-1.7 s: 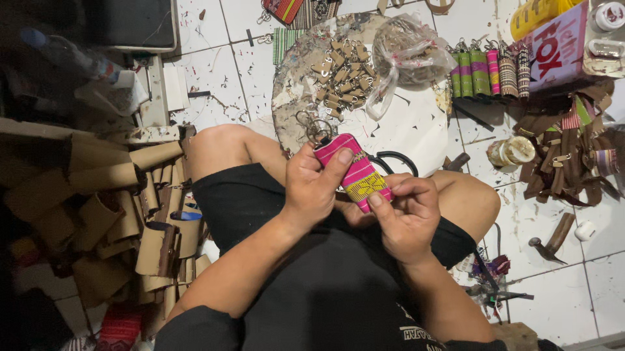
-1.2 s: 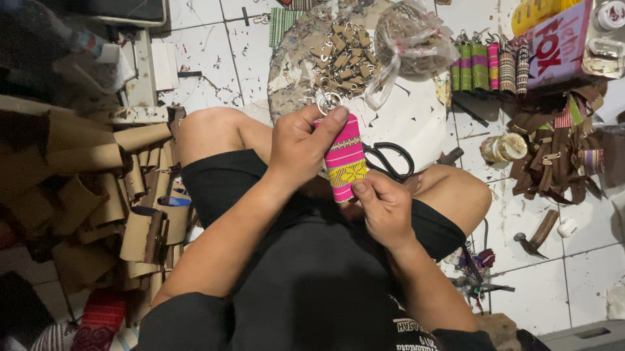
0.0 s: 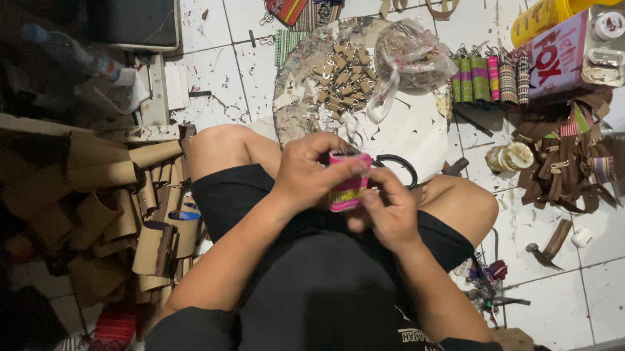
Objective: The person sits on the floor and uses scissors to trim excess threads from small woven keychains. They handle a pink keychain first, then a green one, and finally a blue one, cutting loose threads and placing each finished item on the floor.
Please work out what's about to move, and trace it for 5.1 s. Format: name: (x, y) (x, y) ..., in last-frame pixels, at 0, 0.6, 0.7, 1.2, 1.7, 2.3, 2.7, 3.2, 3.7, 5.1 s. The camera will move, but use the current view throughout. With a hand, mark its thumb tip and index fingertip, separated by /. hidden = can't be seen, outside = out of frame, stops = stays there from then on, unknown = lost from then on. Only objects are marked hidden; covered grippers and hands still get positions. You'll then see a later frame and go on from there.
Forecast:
pink woven keychain with yellow band: (349, 181) (370, 197) (368, 201) (347, 156) (343, 155) (535, 105) (456, 77) (411, 76) (421, 52) hidden
green striped woven keychain: (287, 45) (287, 45) (287, 45) (287, 45) (287, 45) (287, 45) (287, 45) (287, 45) (287, 45) (227, 23)
black scissors: (381, 164) (381, 164) (381, 164) (381, 164) (381, 164) (381, 164) (381, 164) (381, 164) (381, 164) (359, 159)
left hand: (364, 163)/(348, 155) (361, 182)/(364, 172) (355, 184)/(361, 180) (329, 130)/(333, 132) (326, 129)/(323, 126) (250, 135)/(228, 116) (243, 131)/(223, 122) (252, 124)/(231, 118) (262, 111)/(246, 107) (200, 27)/(193, 13)
right hand: (373, 188)/(368, 176) (391, 183)/(387, 174) (389, 183)/(385, 176) (357, 180)/(356, 177) (352, 181)/(354, 182) (501, 138)/(503, 140) (446, 101)/(445, 99) (408, 99)/(403, 121) (473, 114)/(474, 116) (374, 180)/(384, 169)

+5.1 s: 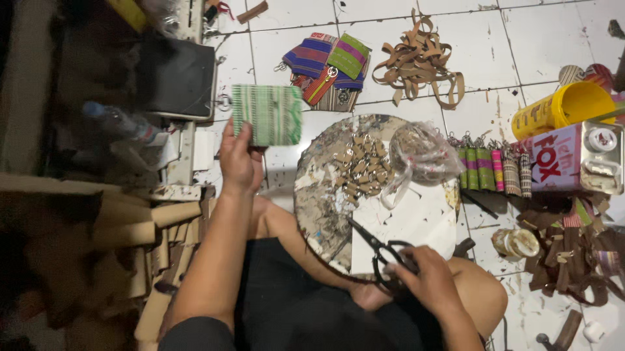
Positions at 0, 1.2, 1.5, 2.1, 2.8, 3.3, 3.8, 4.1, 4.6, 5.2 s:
green striped woven keychain: (267, 115) (368, 245) (326, 216) (337, 218) (353, 271) (376, 305) (328, 240) (331, 252) (344, 284) (357, 310)
black scissors: (378, 247) (389, 282) (395, 303) (395, 303) (395, 303) (395, 303) (380, 265) (383, 266) (413, 317) (424, 318)
left hand: (246, 124)/(242, 111) (343, 260)/(342, 228) (309, 234)/(303, 218) (320, 238)/(313, 226) (353, 280)/(320, 212) (364, 300)/(363, 284) (300, 233)/(305, 226) (298, 237)/(304, 232) (320, 268)/(330, 260) (359, 298)/(363, 291)
right hand: (391, 267)/(401, 255) (402, 263)/(396, 269) (360, 288)/(363, 276) (339, 300)/(340, 292) (382, 275)/(373, 272) (377, 280)/(380, 288) (395, 276)/(400, 254) (399, 280)/(409, 263) (417, 302)/(439, 302) (375, 285)/(387, 270)

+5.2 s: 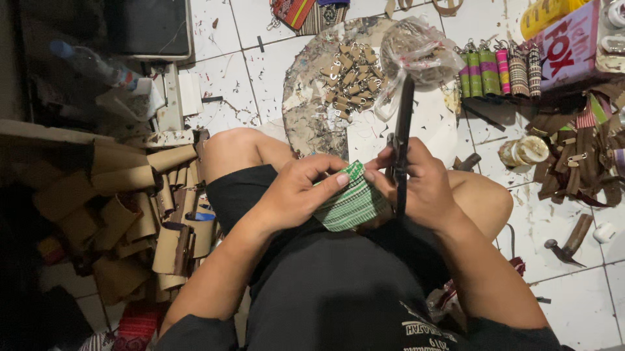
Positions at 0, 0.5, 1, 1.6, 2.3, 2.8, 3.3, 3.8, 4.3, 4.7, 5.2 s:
green striped woven keychain: (350, 200) (344, 181) (329, 163) (342, 182) (349, 190) (353, 188) (361, 183) (370, 196) (370, 205) (369, 201) (377, 186)
black scissors: (401, 148) (402, 146) (390, 174) (389, 172) (395, 173) (397, 174) (417, 178) (447, 152) (443, 151) (443, 147) (431, 139)
left hand: (346, 177)/(352, 173) (341, 168)/(348, 145) (309, 146)/(312, 126) (329, 158)/(333, 141) (336, 162)/(343, 148) (338, 161)/(345, 146) (336, 155)/(343, 143) (335, 167)/(347, 127) (349, 173)/(363, 148) (348, 168)/(359, 163) (377, 235)/(390, 161)
right hand: (366, 173)/(377, 155) (381, 162)/(391, 146) (397, 191)/(409, 178) (388, 189)/(416, 173) (401, 196)/(418, 178) (398, 187)/(415, 177) (397, 193)/(403, 174) (394, 199)/(398, 178) (396, 206)/(397, 184) (396, 200)/(400, 179) (389, 185)/(395, 166)

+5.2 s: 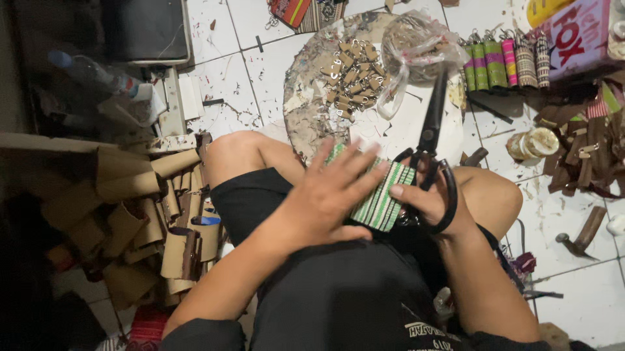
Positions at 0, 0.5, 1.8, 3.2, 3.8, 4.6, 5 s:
green striped woven keychain: (376, 192) (260, 142) (269, 155) (330, 159) (296, 158) (332, 160) (321, 159)
black scissors: (428, 144) (401, 170) (371, 174) (409, 169) (373, 195) (430, 160) (436, 174)
left hand: (378, 242)/(387, 167) (210, 144)/(263, 97) (238, 179)/(271, 104) (350, 192)/(329, 134) (372, 176)/(367, 135) (336, 197)/(329, 138) (331, 184)/(315, 132)
right hand: (389, 187)/(395, 167) (386, 214)/(389, 169) (360, 200)/(393, 175) (464, 196)/(377, 198) (436, 217)/(351, 226) (451, 184)/(396, 182) (423, 196)/(405, 190)

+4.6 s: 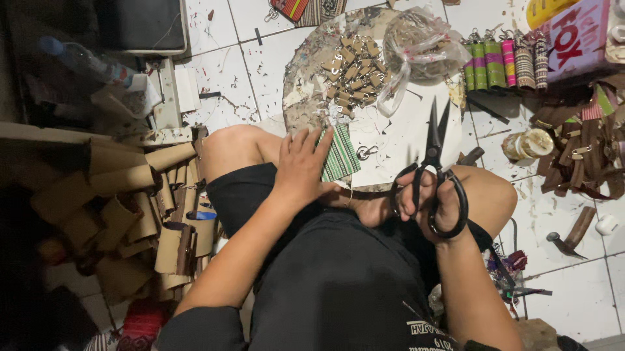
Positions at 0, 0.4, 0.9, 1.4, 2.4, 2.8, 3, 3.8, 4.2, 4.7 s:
green striped woven keychain: (334, 154) (323, 152) (296, 154) (274, 132) (346, 158) (348, 160) (345, 159) (330, 152) (327, 146) (341, 218)
black scissors: (433, 156) (438, 170) (429, 173) (427, 176) (389, 185) (390, 184) (391, 187) (402, 198) (403, 198) (385, 203)
left hand: (336, 192)/(331, 131) (332, 178)/(318, 124) (253, 161)/(320, 119) (231, 123)/(301, 90) (358, 146)/(326, 109) (361, 148)/(328, 110) (359, 150)/(325, 108) (355, 157)/(320, 96) (352, 155)/(325, 96) (368, 172)/(372, 177)
right hand: (453, 180)/(398, 178) (424, 191)/(406, 186) (401, 195)/(404, 183) (397, 202)/(393, 173) (371, 206)/(377, 213) (373, 205)/(381, 216) (375, 206)/(383, 218) (386, 214)/(376, 218) (386, 215)/(372, 216) (377, 247)/(390, 259)

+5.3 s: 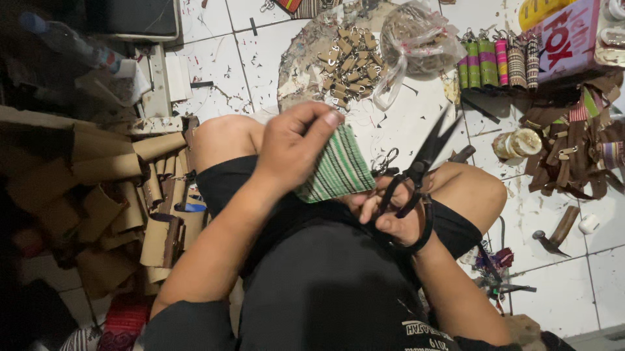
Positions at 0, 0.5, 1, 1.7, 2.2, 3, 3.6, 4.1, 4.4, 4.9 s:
green striped woven keychain: (337, 166) (348, 159) (338, 178) (312, 143) (333, 147) (331, 144) (326, 141) (362, 187) (353, 162) (342, 164)
black scissors: (418, 170) (441, 178) (454, 161) (391, 166) (386, 173) (386, 175) (395, 186) (432, 164) (429, 166) (383, 173)
left hand: (334, 116)/(338, 121) (306, 150)/(304, 121) (322, 177)/(320, 154) (332, 151)/(262, 104) (351, 157)/(281, 108) (347, 156)/(282, 107) (342, 149)/(299, 92) (376, 167)/(370, 150) (376, 174)/(317, 109) (369, 163)/(317, 93)
right hand: (376, 226)/(370, 186) (370, 188)/(366, 191) (394, 188)/(397, 163) (387, 216)/(366, 190) (384, 228)/(360, 202) (378, 232)/(371, 206) (392, 228)/(398, 211) (377, 194)/(384, 183) (371, 182)/(380, 173) (381, 219)/(360, 199)

